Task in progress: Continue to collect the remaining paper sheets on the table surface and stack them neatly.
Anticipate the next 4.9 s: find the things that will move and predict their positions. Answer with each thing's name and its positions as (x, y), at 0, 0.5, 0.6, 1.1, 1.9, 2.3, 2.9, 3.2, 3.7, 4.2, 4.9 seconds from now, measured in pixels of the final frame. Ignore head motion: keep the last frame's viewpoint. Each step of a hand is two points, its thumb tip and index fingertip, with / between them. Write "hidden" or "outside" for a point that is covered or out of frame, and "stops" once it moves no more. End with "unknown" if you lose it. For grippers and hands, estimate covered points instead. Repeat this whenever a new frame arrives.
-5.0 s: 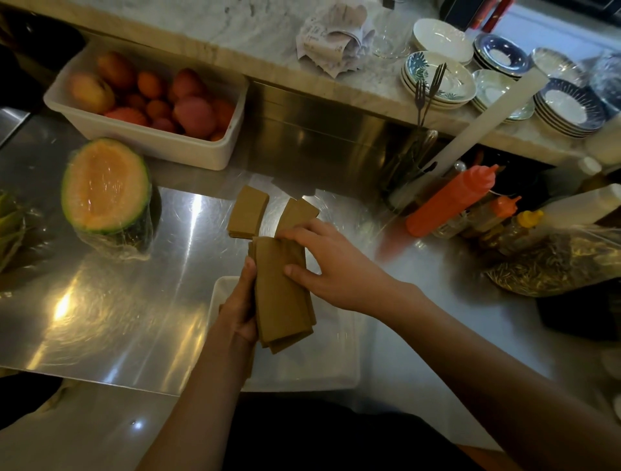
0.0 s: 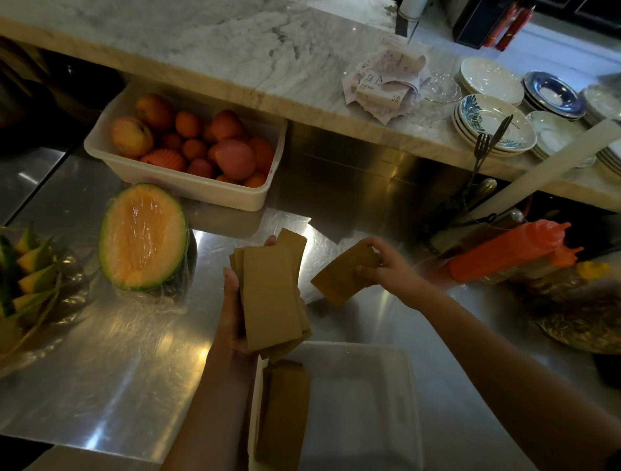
thick stack of brown paper sheets: hidden hidden hidden (299, 299) (309, 303) (312, 302) (323, 288) (314, 281) (303, 245) (298, 250) (299, 256)
small bunch of brown paper sheets: (345, 273) (358, 259) (346, 261) (307, 295) hidden hidden hidden hidden hidden hidden hidden
right hand: (357, 268)/(358, 246) (376, 248)/(362, 202) (363, 250)/(350, 200) (310, 276)/(301, 223) (320, 280)/(327, 269) (331, 276)/(328, 261) (342, 273)/(337, 259) (331, 270)/(324, 259) (317, 239)/(312, 236) (312, 243)/(308, 242) (310, 243)/(306, 242)

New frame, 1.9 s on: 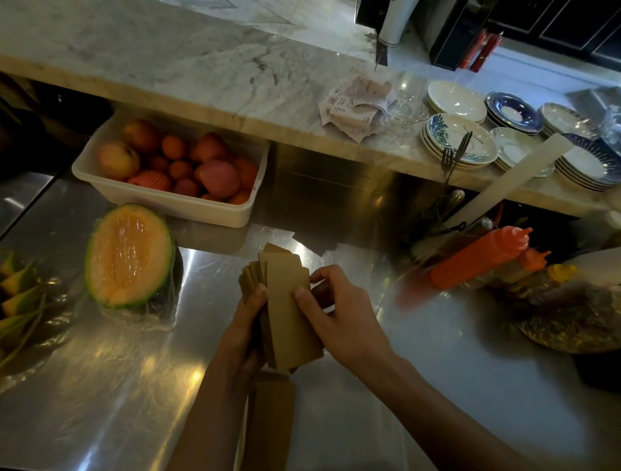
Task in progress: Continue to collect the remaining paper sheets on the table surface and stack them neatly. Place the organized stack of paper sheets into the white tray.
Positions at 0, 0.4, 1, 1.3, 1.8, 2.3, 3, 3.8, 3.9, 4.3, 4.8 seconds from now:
thick stack of brown paper sheets: (286, 311) (290, 311) (303, 297) (295, 292) (286, 258) (282, 263) (283, 269) (385, 314) (420, 339) (486, 396) (495, 429)
left hand: (270, 302)/(284, 278) (287, 283)/(288, 277) (303, 284)/(279, 264) (289, 279)/(280, 265) (282, 246)/(273, 245) (278, 248)/(272, 242) (289, 256)/(272, 261) (398, 319)/(386, 295) (432, 346)/(418, 313) (496, 433)/(478, 364) (513, 467)/(484, 402)
right hand: (296, 288)/(303, 278) (307, 284)/(304, 270) (320, 282)/(315, 269) (310, 280)/(304, 270) (298, 251)/(295, 249) (295, 256)/(291, 255) (292, 256)/(289, 256) (397, 323)/(399, 298) (427, 348)/(429, 313) (497, 436)/(498, 368) (500, 462)/(500, 396)

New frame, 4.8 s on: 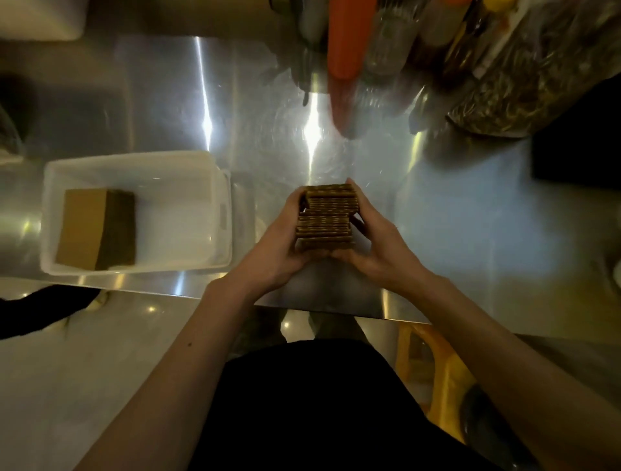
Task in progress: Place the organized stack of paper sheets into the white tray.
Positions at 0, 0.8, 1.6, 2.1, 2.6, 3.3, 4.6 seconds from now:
thick stack of brown paper sheets: (326, 216) (320, 214) (308, 221) (310, 221) (312, 221) (314, 218) (317, 208)
left hand: (335, 249)/(319, 189) (326, 245)/(290, 187) (309, 246)/(275, 194) (311, 243)/(277, 195) (316, 251)/(283, 195) (321, 245)/(283, 189) (320, 246)/(296, 188)
right hand: (328, 248)/(344, 181) (314, 246)/(333, 176) (305, 245)/(314, 194) (306, 244)/(315, 191) (309, 245)/(315, 197) (304, 244)/(318, 187) (322, 244)/(318, 191)

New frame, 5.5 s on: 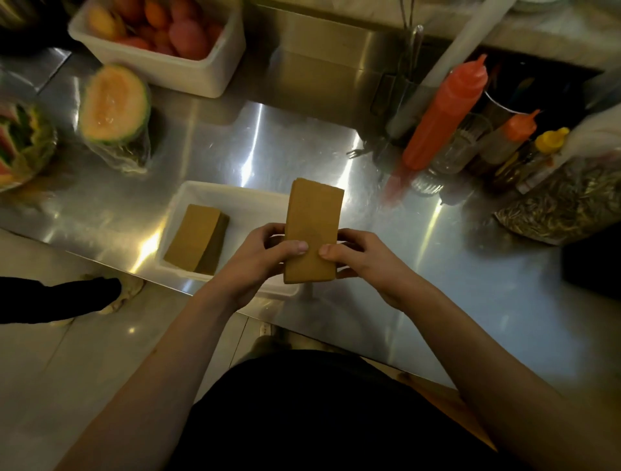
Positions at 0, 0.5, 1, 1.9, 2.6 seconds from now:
thick stack of brown paper sheets: (312, 231) (274, 219) (280, 237) (288, 243) (291, 241)
left hand: (313, 246)/(297, 226) (268, 227)/(260, 220) (277, 239)/(262, 235) (282, 247)/(284, 240) (285, 236)/(285, 230)
right hand: (317, 246)/(319, 234) (282, 222)/(289, 210) (304, 228)/(311, 217) stops

